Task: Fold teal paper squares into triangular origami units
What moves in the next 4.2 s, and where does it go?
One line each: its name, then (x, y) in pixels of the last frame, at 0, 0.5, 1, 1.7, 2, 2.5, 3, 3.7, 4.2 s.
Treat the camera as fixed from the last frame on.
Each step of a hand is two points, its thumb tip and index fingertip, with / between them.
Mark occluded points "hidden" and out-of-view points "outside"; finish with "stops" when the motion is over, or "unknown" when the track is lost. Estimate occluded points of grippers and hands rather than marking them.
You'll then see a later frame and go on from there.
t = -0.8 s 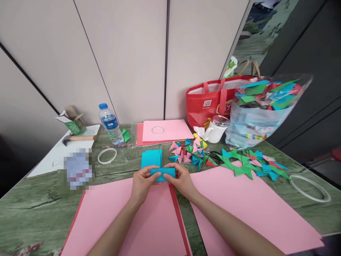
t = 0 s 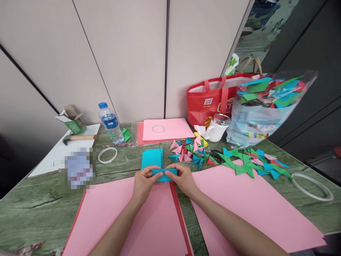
left hand: (163, 173)/(161, 169) (161, 171)/(161, 167) (161, 171)/(161, 169) (161, 172)/(160, 170) (164, 173)/(162, 173) (163, 173)/(161, 174) (167, 178)/(164, 173) (166, 178)/(165, 172) (168, 179)/(168, 163)

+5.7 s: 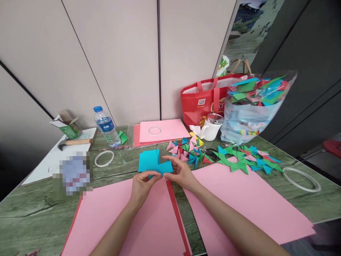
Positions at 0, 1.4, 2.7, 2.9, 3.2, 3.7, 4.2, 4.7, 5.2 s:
left hand: (161, 175)/(160, 176) (160, 175)/(157, 168) (153, 167)/(146, 156) (154, 168)/(146, 156) (156, 170)/(146, 155) (158, 176)/(164, 168) (163, 187)/(165, 170) (159, 174)/(157, 165) (159, 174)/(156, 161)
right hand: (165, 176)/(163, 160) (169, 173)/(164, 160) (166, 171)/(161, 167) (160, 188)/(157, 166) (162, 175)/(159, 163) (170, 163)/(167, 162) (168, 167)/(164, 164) (164, 175)/(162, 167) (162, 176)/(166, 167)

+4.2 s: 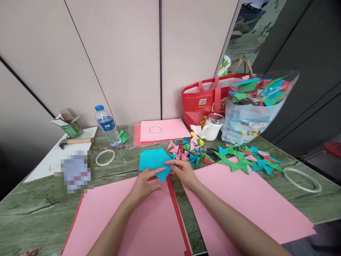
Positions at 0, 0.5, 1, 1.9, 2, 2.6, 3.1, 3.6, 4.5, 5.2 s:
left hand: (164, 186)/(166, 169) (160, 173)/(158, 165) (160, 173)/(157, 160) (160, 174)/(157, 175) (160, 174)/(156, 177) (165, 177)/(159, 179) (160, 173)/(159, 171) (156, 169)/(148, 156) (155, 170)/(156, 164) (162, 174)/(159, 165)
right hand: (169, 166)/(165, 164) (165, 174)/(163, 166) (163, 175)/(167, 167) (164, 175)/(169, 157) (164, 175)/(169, 155) (164, 176)/(166, 161) (166, 177)/(166, 158) (166, 171)/(169, 164) (162, 180)/(162, 176) (164, 172)/(168, 170)

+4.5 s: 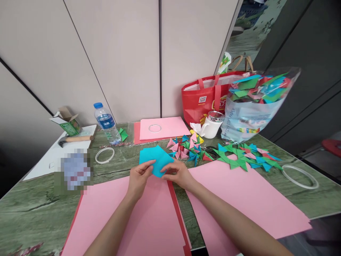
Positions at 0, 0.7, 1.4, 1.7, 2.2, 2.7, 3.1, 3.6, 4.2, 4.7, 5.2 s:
left hand: (154, 167)/(155, 161) (161, 171)/(158, 162) (160, 171)/(159, 165) (162, 172)/(160, 164) (161, 171)/(159, 164) (161, 172)/(160, 165) (156, 169)/(155, 163) (156, 170)/(156, 166) (151, 165)/(151, 157) (155, 168)/(154, 157) (160, 171)/(155, 157)
right hand: (161, 177)/(161, 173) (163, 169)/(167, 167) (163, 169)/(164, 168) (164, 168)/(165, 167) (163, 168)/(164, 168) (163, 172)/(163, 169) (168, 165)/(167, 163) (165, 169)/(164, 166) (165, 170)/(159, 168) (161, 175)/(161, 170) (162, 170)/(166, 167)

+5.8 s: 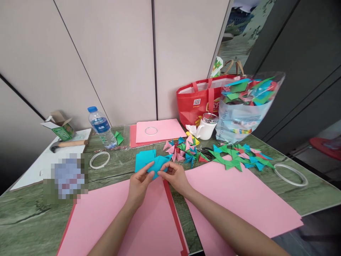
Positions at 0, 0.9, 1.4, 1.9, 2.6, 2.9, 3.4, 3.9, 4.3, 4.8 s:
left hand: (155, 173)/(152, 162) (158, 176)/(153, 161) (153, 172)/(148, 159) (150, 170)/(148, 159) (150, 171)/(150, 161) (153, 173)/(152, 163) (154, 175)/(152, 162) (155, 175)/(154, 163) (159, 179)/(156, 163) (160, 178)/(156, 161)
right hand: (159, 173)/(162, 172) (158, 176)/(161, 171) (166, 169)/(166, 166) (160, 172)/(160, 171) (159, 181)/(156, 175) (160, 183)/(156, 177) (160, 182)/(163, 174) (158, 183)/(161, 177) (159, 174)/(165, 172) (159, 174)/(164, 171)

